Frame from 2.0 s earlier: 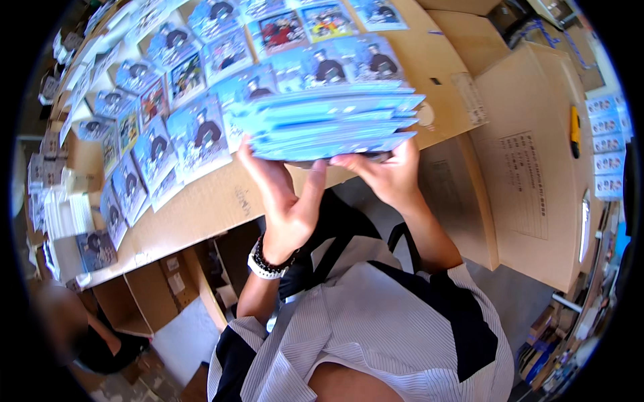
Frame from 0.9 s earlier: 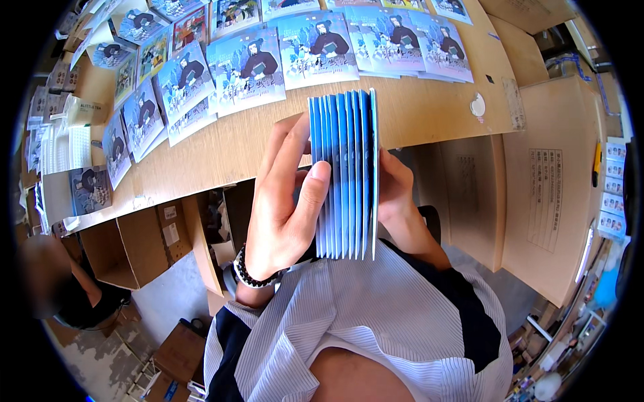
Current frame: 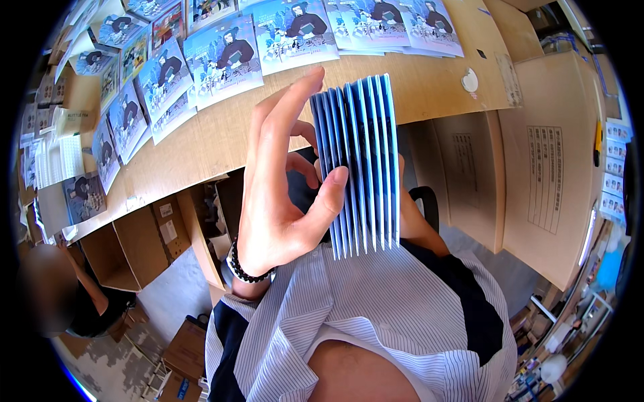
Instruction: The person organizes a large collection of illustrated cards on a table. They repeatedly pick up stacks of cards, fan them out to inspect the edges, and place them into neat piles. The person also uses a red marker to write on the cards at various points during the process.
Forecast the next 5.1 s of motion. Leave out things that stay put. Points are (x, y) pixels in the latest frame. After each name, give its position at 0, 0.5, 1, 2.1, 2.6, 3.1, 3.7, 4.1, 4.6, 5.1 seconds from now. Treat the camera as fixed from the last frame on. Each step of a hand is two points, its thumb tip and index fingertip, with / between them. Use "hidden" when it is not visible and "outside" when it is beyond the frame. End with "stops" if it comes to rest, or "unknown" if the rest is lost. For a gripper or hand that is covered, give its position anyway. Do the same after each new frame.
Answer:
stack of blue illustrated cards: (358, 166) (353, 164) (348, 111) hidden outside outside outside outside stops
left hand: (337, 172)/(309, 77) (340, 171)/(347, 124) (347, 156)/(293, 98) (349, 145)/(336, 106) (353, 146)/(344, 110) (353, 146)/(346, 109) (352, 146)/(345, 110) (351, 144)/(346, 109) (398, 66)/(395, 28) (390, 60)/(383, 24)
right hand: (365, 130)/(330, 128) (362, 132)/(327, 129) (354, 135)/(370, 79) unknown

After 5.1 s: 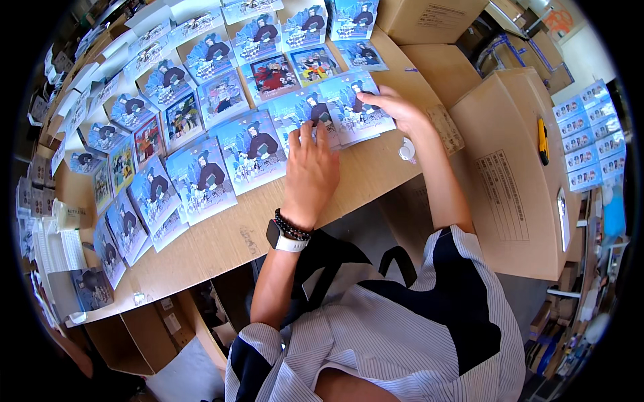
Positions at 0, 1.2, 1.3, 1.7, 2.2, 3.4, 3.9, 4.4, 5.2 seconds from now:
stack of blue illustrated cards: (357, 106) (322, 182) (326, 193) (338, 217) (337, 220) (326, 203) (309, 218) outside outside
left hand: (333, 155)/(321, 126) (314, 215)/(276, 180) (314, 224)/(289, 187) (324, 239)/(297, 181) (307, 239)/(326, 213) (318, 223)/(287, 199) (314, 227)/(294, 206) (315, 222)/(295, 195) (316, 223)/(301, 198)
right hand: (355, 94)/(354, 95) (329, 202)/(338, 162) (337, 204)/(339, 163) (369, 206)/(331, 196) (357, 205)/(324, 196) (327, 217)/(332, 183) (333, 210)/(307, 192) outside outside

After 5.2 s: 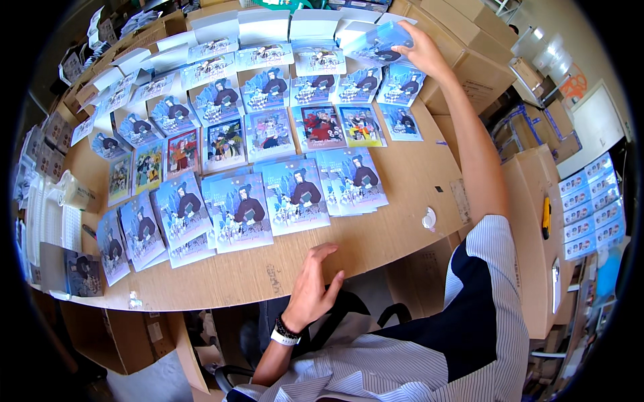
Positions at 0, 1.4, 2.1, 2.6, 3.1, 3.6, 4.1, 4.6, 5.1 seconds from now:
stack of blue illustrated cards: (378, 44) (359, 67) stops
stack of blue illustrated cards: (350, 181) (350, 181) (346, 174) (385, 183) (370, 226) (379, 232) (389, 267) (386, 268) (376, 269)
left hand: (341, 273)/(333, 249) (344, 240)/(349, 208) (330, 224)/(335, 182) (334, 221)/(329, 184) (349, 245)/(332, 201) (368, 253)/(355, 219) (370, 275)/(375, 227) (355, 282)/(381, 250) (383, 278)/(369, 260)
right hand: (391, 47)/(392, 25) (373, 163)/(378, 159) (348, 170)/(346, 164) (394, 188)/(395, 172) (372, 244)/(392, 202) (380, 239)/(382, 211) (387, 251)/(365, 246) (396, 255)/(377, 251) (392, 253)/(360, 242)

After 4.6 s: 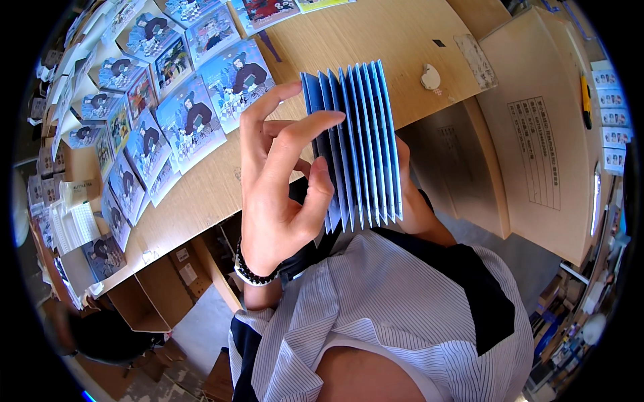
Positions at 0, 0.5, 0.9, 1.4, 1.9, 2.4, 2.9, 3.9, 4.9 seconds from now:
stack of blue illustrated cards: (354, 146) (341, 148) (341, 152) (366, 114) (352, 126) outside outside outside outside
left hand: (309, 171)/(331, 118) (351, 161)/(321, 137) (348, 172)/(319, 103) (352, 148)/(320, 116) (307, 89)/(277, 41) outside outside outside outside
right hand: (385, 127)/(353, 123) (377, 125)/(331, 116) (369, 129)/(327, 115) (376, 129)/(387, 67) (374, 123)/(354, 97) outside unknown

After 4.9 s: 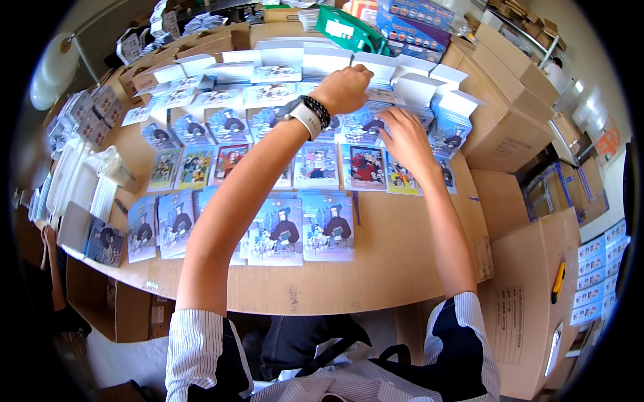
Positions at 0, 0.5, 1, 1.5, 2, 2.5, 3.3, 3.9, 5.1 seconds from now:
red marker with black barrel: (121, 207) (121, 207) (121, 207) (121, 208) (111, 194) (102, 182) (405, 243) (421, 147) (434, 164)
left hand: (362, 96)/(369, 76) (289, 232)/(301, 213) (196, 283)/(198, 271) (131, 223)/(130, 218) (135, 187)/(131, 182) (105, 193)/(105, 186) (380, 256)/(378, 237) (369, 264)/(381, 248) (349, 259)/(363, 216)
right hand: (384, 130)/(382, 117) (377, 222)/(374, 214) (360, 285)/(357, 281) (359, 282)/(354, 282) (357, 289)/(356, 287) (346, 294)/(344, 293) (400, 237)/(389, 239) (415, 144)/(415, 137) (435, 151)/(426, 153)

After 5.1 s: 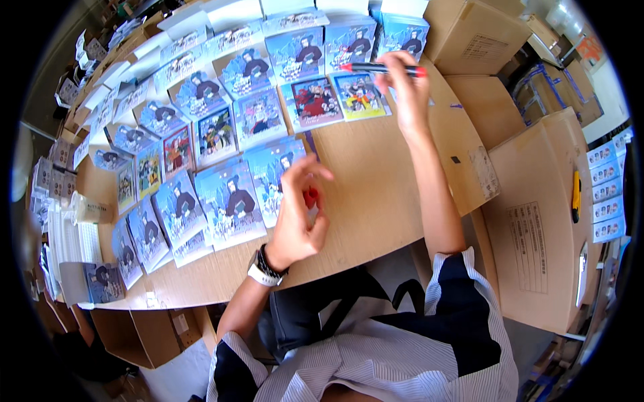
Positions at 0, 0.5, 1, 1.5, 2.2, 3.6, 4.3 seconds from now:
stack of blue illustrated cards: (274, 179) (274, 179) (274, 179) (274, 179) (274, 179) (322, 171) (338, 200)
red marker with black barrel: (384, 68) (368, 181) (357, 213) (105, 234) hidden (110, 255) (110, 255)
red marker cap: (311, 197) (316, 195) hidden hidden hidden (116, 265) (116, 265)
left hand: (317, 212)/(313, 157) (322, 212)/(317, 151) (327, 222)/(328, 169) (112, 251)/(107, 246) (105, 250)/(108, 251) (248, 209)/(243, 191) (322, 223)/(292, 171)
right hand: (386, 57)/(377, 62) (360, 171)/(362, 175) (345, 213)/(337, 206) (297, 227)/(291, 225) (337, 190)/(333, 187) (338, 167)/(336, 158) (341, 221)/(359, 176)

